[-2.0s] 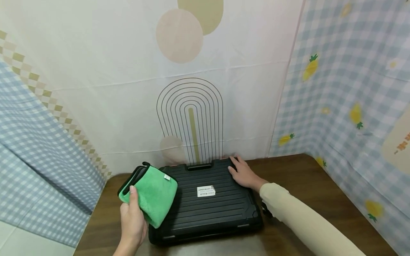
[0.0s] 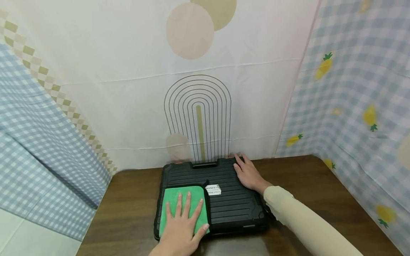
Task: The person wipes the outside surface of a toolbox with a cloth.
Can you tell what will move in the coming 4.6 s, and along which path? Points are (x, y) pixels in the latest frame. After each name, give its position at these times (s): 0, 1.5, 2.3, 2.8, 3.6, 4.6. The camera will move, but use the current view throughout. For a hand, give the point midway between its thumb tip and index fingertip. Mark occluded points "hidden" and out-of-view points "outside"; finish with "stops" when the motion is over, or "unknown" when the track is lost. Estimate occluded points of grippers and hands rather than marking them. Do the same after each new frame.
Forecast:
green cloth with black trim: (184, 210) (194, 192) (188, 179) (185, 172) (176, 174) (173, 209)
left hand: (207, 210) (214, 189) unknown

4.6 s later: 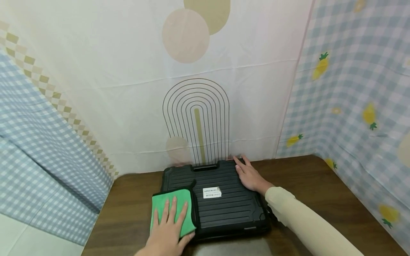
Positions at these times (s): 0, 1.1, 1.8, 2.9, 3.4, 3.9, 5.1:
green cloth with black trim: (173, 212) (175, 214) (209, 212) (199, 183) (198, 171) (200, 167) (185, 167)
left hand: (193, 215) (197, 220) (231, 217) (216, 182) (214, 169) (213, 162) (194, 161)

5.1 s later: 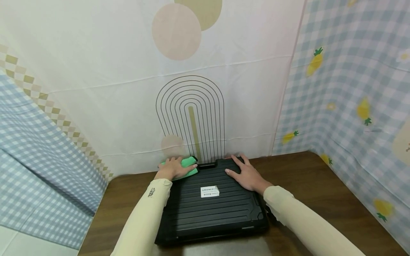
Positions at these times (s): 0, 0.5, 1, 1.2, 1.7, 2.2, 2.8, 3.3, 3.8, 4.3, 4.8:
green cloth with black trim: (181, 167) (168, 172) (166, 175) (165, 180) (163, 204) (163, 220) (162, 226) (176, 228) (194, 225) (193, 218) (196, 205)
left hand: (190, 160) (169, 164) (167, 167) (166, 173) (163, 197) (163, 215) (168, 225) (196, 236) (214, 231) (212, 220) (213, 197)

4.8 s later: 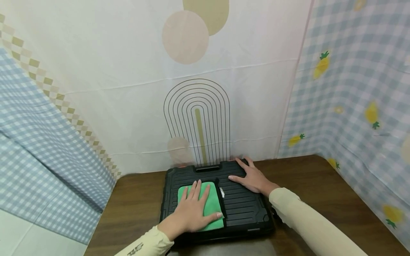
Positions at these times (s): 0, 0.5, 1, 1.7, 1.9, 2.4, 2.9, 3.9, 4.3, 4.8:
green cloth with black trim: (201, 205) (200, 185) (192, 183) (181, 181) (180, 182) (178, 184) (182, 194) (191, 216) (200, 215) (199, 213)
left hand: (217, 197) (215, 176) unknown

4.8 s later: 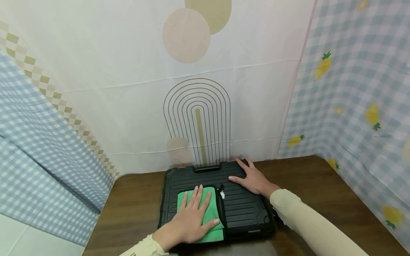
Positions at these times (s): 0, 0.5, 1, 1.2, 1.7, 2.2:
green cloth with black trim: (200, 214) (199, 198) (196, 180) (196, 177) (198, 172) (198, 171)
left hand: (217, 203) (214, 188) (209, 169) (209, 167) (206, 162) (206, 161)

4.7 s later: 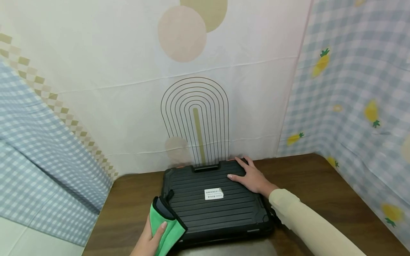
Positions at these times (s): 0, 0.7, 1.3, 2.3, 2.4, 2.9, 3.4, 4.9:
green cloth with black trim: (167, 225) (169, 227) (188, 226) (147, 202) (138, 201) (129, 210) (139, 207) (125, 202)
black toolbox with orange latches: (214, 203) (214, 203) (214, 203) (214, 203) (214, 203) (214, 203) (214, 203) (213, 188)
left hand: (163, 211) (184, 225) (207, 231) (151, 202) (141, 200) (134, 198) (144, 195) (129, 194)

